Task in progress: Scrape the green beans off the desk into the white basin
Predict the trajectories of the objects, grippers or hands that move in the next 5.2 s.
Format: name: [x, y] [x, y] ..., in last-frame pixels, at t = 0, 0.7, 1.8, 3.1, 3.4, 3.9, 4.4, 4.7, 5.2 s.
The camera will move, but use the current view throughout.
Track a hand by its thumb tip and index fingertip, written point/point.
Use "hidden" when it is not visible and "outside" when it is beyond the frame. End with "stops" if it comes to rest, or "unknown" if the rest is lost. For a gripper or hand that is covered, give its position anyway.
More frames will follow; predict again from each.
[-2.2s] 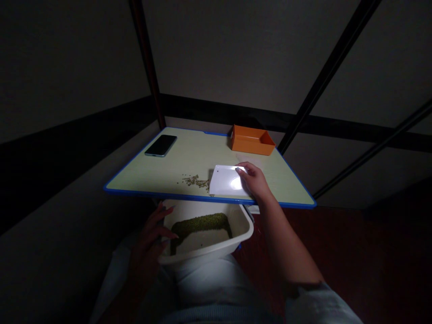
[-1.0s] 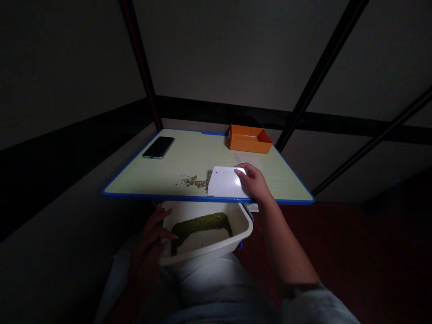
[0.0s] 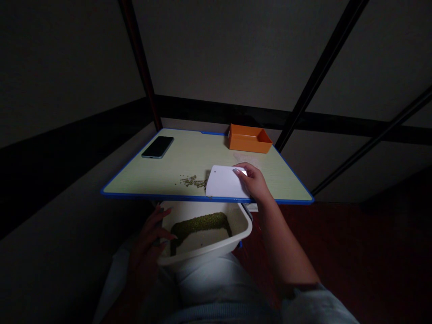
white plastic scraper: [224, 182] [225, 182] [221, 206] [215, 200] [215, 198] [210, 193] [208, 191] [210, 191] [208, 187]
right hand: [235, 170]/[234, 169] [236, 171]/[236, 170] [243, 215]/[234, 215] [232, 215]/[219, 208] [231, 214]/[218, 205] [222, 210]/[212, 200] [220, 206]/[211, 196] [221, 206]/[211, 195] [219, 203]/[209, 191]

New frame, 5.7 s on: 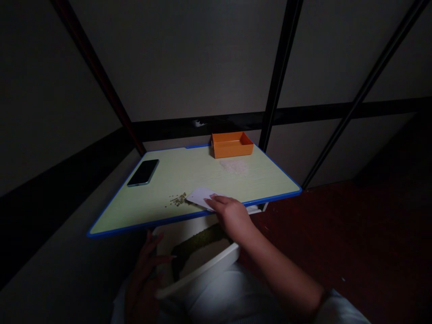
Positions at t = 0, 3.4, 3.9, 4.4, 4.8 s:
white plastic scraper: [202, 198] [247, 164] [239, 162] [231, 152] [207, 173]
white basin: [197, 257] hidden hidden [200, 245] [200, 252]
right hand: [215, 210]/[204, 200] [256, 154]/[255, 154] [241, 151]/[244, 153] [240, 141]/[241, 145] [210, 161]/[213, 162]

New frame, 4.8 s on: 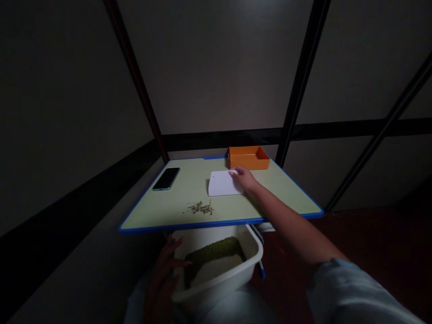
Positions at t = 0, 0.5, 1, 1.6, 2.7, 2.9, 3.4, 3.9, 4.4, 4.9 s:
white plastic scraper: [224, 184] [222, 188] [224, 192] [230, 191] [227, 194] [227, 195] [229, 193] [228, 194] [229, 195] [231, 192]

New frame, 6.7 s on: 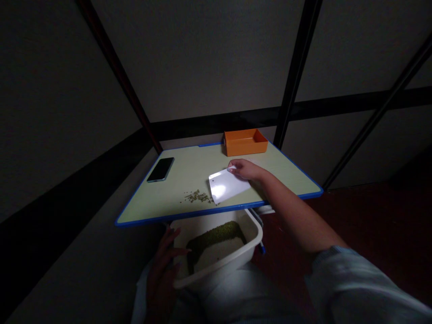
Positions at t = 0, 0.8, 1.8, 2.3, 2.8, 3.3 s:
right hand: [227, 172]/[230, 172] [234, 180]/[239, 177] [236, 183]/[238, 181] stops

